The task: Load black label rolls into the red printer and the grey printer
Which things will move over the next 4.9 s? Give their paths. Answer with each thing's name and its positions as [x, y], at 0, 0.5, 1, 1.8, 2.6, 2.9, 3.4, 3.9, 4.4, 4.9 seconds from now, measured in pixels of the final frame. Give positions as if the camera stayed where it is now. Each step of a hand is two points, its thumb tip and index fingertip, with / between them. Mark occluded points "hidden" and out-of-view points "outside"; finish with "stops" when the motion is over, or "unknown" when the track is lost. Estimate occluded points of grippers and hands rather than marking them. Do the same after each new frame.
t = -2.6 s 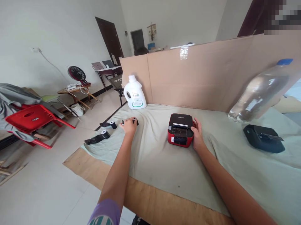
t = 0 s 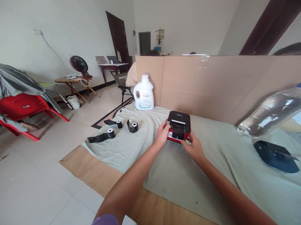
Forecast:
red and black label printer: [179, 127] [145, 111] [145, 113] stops
small dark grey printer: [276, 156] [276, 156] [276, 156] hidden [191, 140] [191, 142] [192, 146] [191, 147] [191, 147] [189, 146]
left hand: [170, 126]/[172, 120] [138, 109]/[137, 111] [137, 110]/[137, 107] [196, 165]/[197, 154] [186, 157]/[181, 143] [185, 158]/[182, 143] [189, 159]/[185, 143] [188, 159]/[186, 141] [189, 160]/[187, 140] [190, 159]/[186, 137]

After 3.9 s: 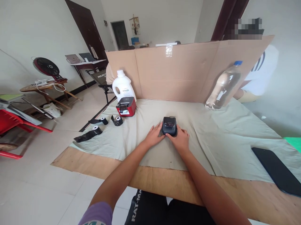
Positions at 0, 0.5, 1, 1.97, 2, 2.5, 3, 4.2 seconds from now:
left hand: [165, 135]/[163, 122] [166, 135]/[164, 121] [167, 135]/[163, 119] [165, 134]/[163, 119] [164, 134]/[163, 120] [165, 138]/[165, 121] [163, 133]/[166, 118] [167, 124]/[169, 122]

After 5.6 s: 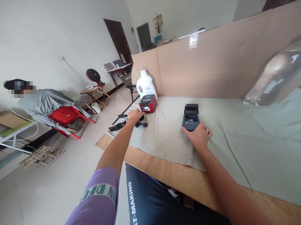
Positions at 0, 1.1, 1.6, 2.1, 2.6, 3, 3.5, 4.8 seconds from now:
black label roll with white core: hidden [185, 117] [188, 118] [189, 120] [189, 121] [189, 122] [190, 123] [190, 133]
right hand: [184, 128]/[198, 123] [187, 115]/[191, 112] [193, 118]/[192, 114] [195, 118]/[193, 114] [195, 118]/[194, 116] [194, 119]/[191, 116] [193, 119]/[193, 116] [192, 119]/[194, 115]

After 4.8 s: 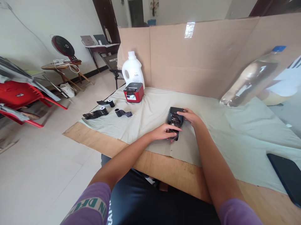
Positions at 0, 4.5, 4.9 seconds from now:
red and black label printer: [134, 92] [138, 89] [174, 100]
small dark grey printer: [176, 117] hidden [235, 116]
black label roll with white core: [174, 125] hidden [245, 125]
left hand: [178, 135]/[182, 131] [133, 90]/[136, 89] [164, 101]/[166, 96]
right hand: [177, 112]/[180, 109] [138, 97]/[144, 90] [172, 111]/[182, 100]

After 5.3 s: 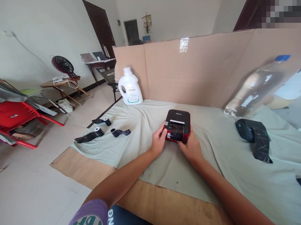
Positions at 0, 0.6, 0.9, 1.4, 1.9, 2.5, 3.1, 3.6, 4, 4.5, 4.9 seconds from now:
red and black label printer: [178, 126] [177, 125] [177, 125] [178, 125] [178, 125] [178, 125] [177, 125] [175, 126] [173, 124] [171, 122] [177, 120]
thin black label roll: [117, 133] [117, 133] [117, 133] [117, 133] [117, 133] [117, 133] [117, 133] [117, 133] [117, 133] [114, 133] [139, 119]
black label roll with white core: hidden hidden hidden hidden hidden [178, 130] [179, 127] [145, 123] [121, 119] stops
left hand: [166, 128]/[167, 120] [168, 132]/[167, 123] [164, 127]/[167, 126] [165, 127]/[167, 127] [165, 128]/[167, 126] [165, 127]/[167, 125] [165, 127]/[168, 124] [166, 127]/[169, 124] [166, 127]/[169, 122] [162, 126]/[167, 122] [163, 124]/[167, 126]
right hand: [178, 138]/[188, 124] [179, 140]/[191, 123] [180, 139]/[186, 126] [179, 139]/[186, 126] [179, 140]/[186, 125] [182, 140]/[186, 125] [178, 123]/[176, 123] unknown

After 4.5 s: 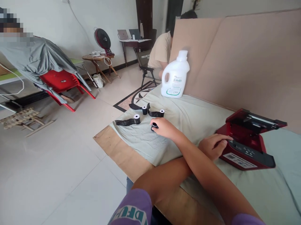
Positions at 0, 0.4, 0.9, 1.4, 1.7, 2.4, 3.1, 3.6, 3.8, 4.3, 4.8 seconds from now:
red and black label printer: [246, 144] [249, 141] [257, 148] [252, 148] [250, 148] [249, 148] [248, 149] [249, 149] [247, 149] [244, 148] [244, 147]
thin black label roll: [154, 127] [201, 126] [241, 141] [246, 148] [246, 148] hidden hidden hidden hidden hidden hidden
left hand: [227, 142]/[235, 140] [221, 138]/[224, 141] [236, 156]/[239, 144] [236, 160]/[243, 154] [234, 160]/[242, 154] [234, 154]/[240, 140] [250, 158]/[250, 153] [234, 147]/[239, 135] [230, 145]/[236, 138] [234, 135]/[231, 123] [234, 138]/[233, 129]
right hand: [154, 128]/[151, 126] [209, 120]/[207, 118] [248, 138]/[245, 138] [270, 132]/[267, 140] [288, 131]/[274, 131] [266, 152]/[269, 136] [277, 148]/[267, 137] [267, 151]/[266, 137] [265, 151]/[266, 138] [275, 152]/[269, 139] [266, 151]/[267, 139]

